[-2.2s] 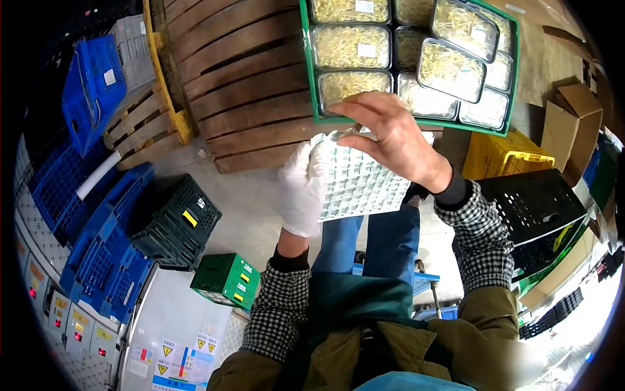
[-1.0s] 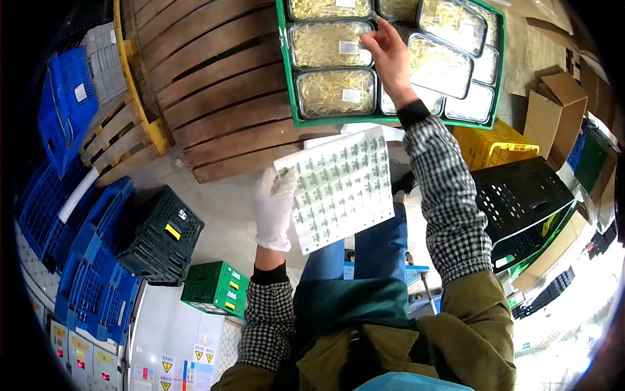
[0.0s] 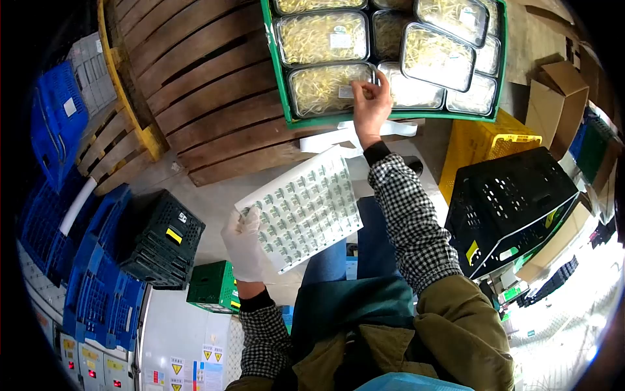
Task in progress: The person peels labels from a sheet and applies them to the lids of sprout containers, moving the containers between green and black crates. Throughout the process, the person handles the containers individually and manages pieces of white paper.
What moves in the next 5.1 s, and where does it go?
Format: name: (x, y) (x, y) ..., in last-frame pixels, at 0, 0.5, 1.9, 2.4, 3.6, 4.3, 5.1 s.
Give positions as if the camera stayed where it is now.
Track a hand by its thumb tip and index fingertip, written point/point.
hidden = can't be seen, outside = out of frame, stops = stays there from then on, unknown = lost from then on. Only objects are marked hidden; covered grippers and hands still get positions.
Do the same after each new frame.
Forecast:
white sheet of green labels: (304, 210) (312, 211) (329, 185) (350, 164) (406, 179) (372, 177) (363, 177)
clear-lidded sprout container: (438, 57) (440, 58) (320, 44) stops
left hand: (255, 209)/(255, 202) (260, 210)/(260, 201) (270, 185)/(264, 174) (288, 153)/(285, 126) (345, 179)/(347, 168) (316, 158)/(315, 152) (312, 165)/(312, 162)
right hand: (354, 86)/(375, 73) (373, 80)/(391, 69) outside (423, 3)/(421, 1) (446, 151)/(441, 129) (457, 72)/(452, 66) (430, 33)/(452, 28)

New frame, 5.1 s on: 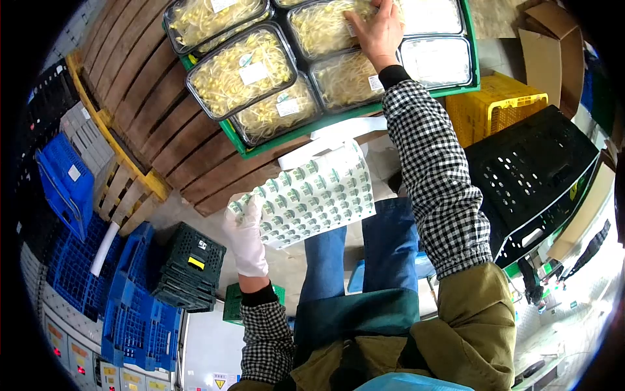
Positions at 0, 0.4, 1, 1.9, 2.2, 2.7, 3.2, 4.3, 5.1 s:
white sheet of green labels: (311, 197) (315, 193) (328, 190) (362, 203) (371, 202) (381, 195) (371, 181) (375, 160) (374, 173)
left hand: (252, 198)/(254, 195) (253, 200)/(257, 193) (269, 197)/(272, 189) (300, 188)/(304, 184) (310, 172)/(311, 168) (324, 162)/(325, 159) (317, 164)/(319, 164) (313, 158)/(316, 153) (298, 154)/(299, 152)
right hand: (357, 11)/outside (391, 72)/(395, 76) (395, 81)/(393, 75) (379, 177)/(371, 146) (394, 167)/(388, 149) (440, 133)/(449, 111) (449, 57)/(470, 51) (452, 4)/(455, 4) (440, 109)/(431, 85)

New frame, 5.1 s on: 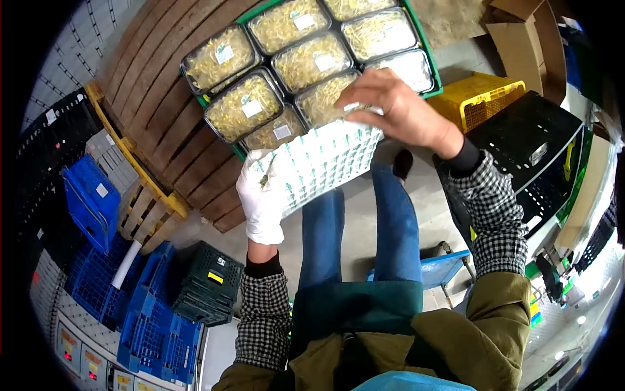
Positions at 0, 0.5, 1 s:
white sheet of green labels: (318, 163) (353, 129) (359, 132)
left hand: (274, 158)/(275, 157) (302, 131)/(303, 130) (315, 137)/(317, 136)
right hand: (353, 115)/(346, 102) outside outside

